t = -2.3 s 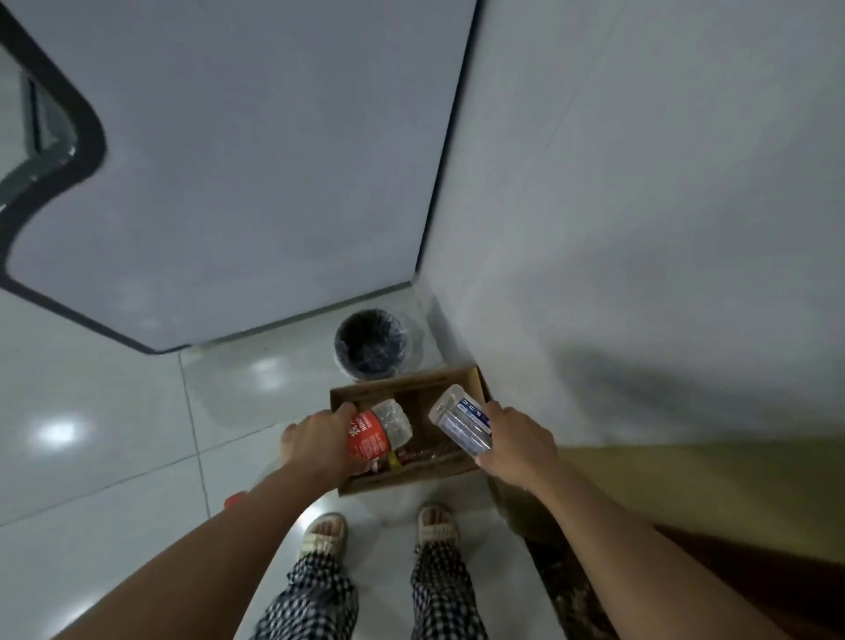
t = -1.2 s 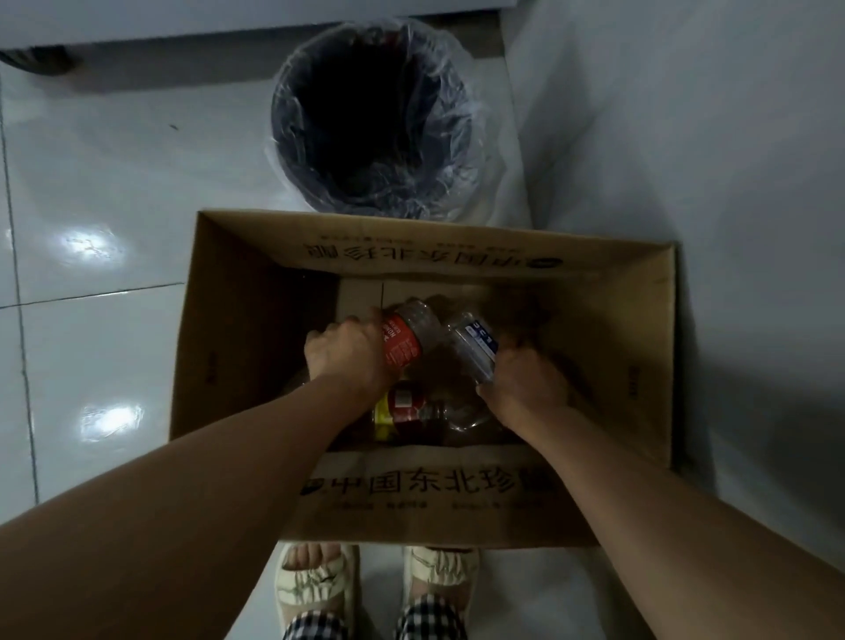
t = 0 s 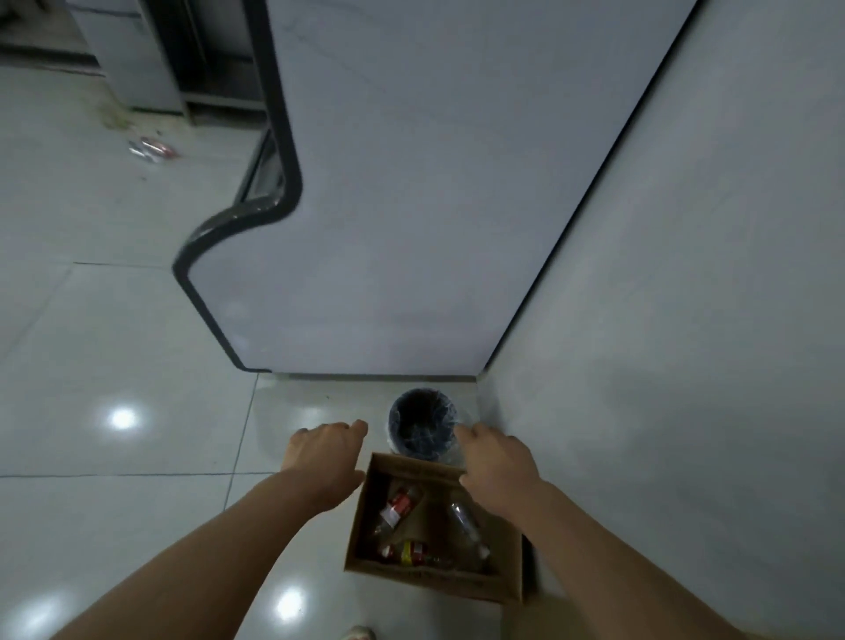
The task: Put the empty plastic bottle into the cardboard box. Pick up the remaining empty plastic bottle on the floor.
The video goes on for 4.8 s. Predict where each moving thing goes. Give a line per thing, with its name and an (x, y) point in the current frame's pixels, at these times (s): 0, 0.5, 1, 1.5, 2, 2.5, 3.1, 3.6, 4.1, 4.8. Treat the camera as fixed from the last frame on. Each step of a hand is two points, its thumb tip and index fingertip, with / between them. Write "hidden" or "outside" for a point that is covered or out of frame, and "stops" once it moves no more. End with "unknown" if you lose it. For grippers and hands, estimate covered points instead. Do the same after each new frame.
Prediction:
left hand: (367, 460)/(365, 422) (142, 510)/(127, 439) outside outside outside outside outside outside outside (60, 28)/(72, 32)
right hand: (457, 469)/(455, 425) (369, 453)/(344, 407) outside outside outside outside outside outside outside (94, 35)/(109, 38)

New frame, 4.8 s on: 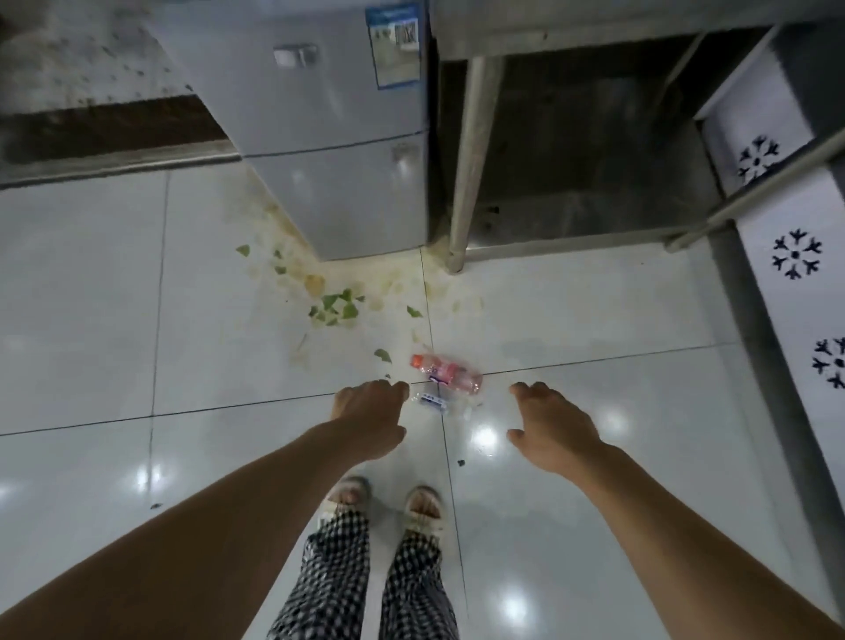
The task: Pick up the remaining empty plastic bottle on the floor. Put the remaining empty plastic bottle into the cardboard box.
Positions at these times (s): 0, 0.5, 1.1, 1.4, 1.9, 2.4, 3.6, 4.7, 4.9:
pink-label bottle with orange cap: (448, 373) (448, 373) (447, 369) (460, 370) (528, 349) outside hidden hidden hidden
clear blue-label bottle with white cap: (433, 401) (433, 401) (436, 402) (424, 400) (444, 368) (661, 382) hidden hidden hidden
left hand: (402, 417)/(407, 384) (432, 391)/(437, 370) (433, 409)/(436, 385) (424, 408)/(424, 381) (443, 380)/(438, 343) (680, 457)/(666, 343) unknown
right hand: (507, 420)/(513, 382) (470, 391)/(479, 369) (453, 380)/(465, 362) (466, 388)/(483, 372) (528, 381)/(569, 358) outside unknown

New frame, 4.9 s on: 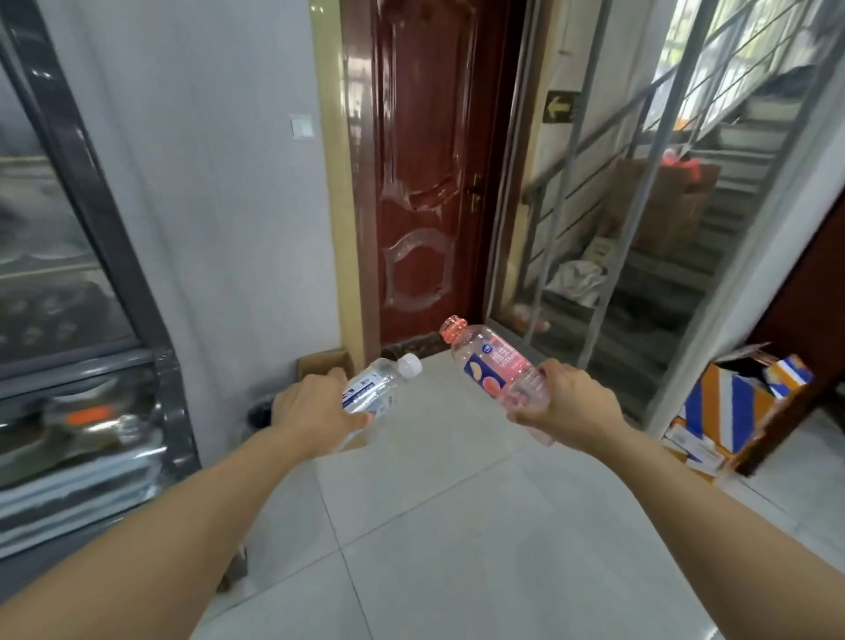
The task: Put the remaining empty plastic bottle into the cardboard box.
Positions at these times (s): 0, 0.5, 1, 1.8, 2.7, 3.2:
pink-label bottle with orange cap: (498, 368) (499, 276) (493, 223) (413, 216) (330, 261) (322, 303)
clear blue-label bottle with white cap: (362, 395) (417, 289) (438, 244) (378, 241) (333, 283) (329, 321)
left hand: (373, 410)/(344, 391) (423, 298)/(404, 289) (446, 249)/(428, 242) (385, 241)/(367, 241) (340, 280)/(329, 288) (333, 317)/(329, 327)
right hand: (501, 410)/(534, 376) (505, 297)/(524, 278) (501, 236)/(508, 224) (423, 223)/(424, 216) (344, 262)/(334, 259) (334, 300)/(325, 299)

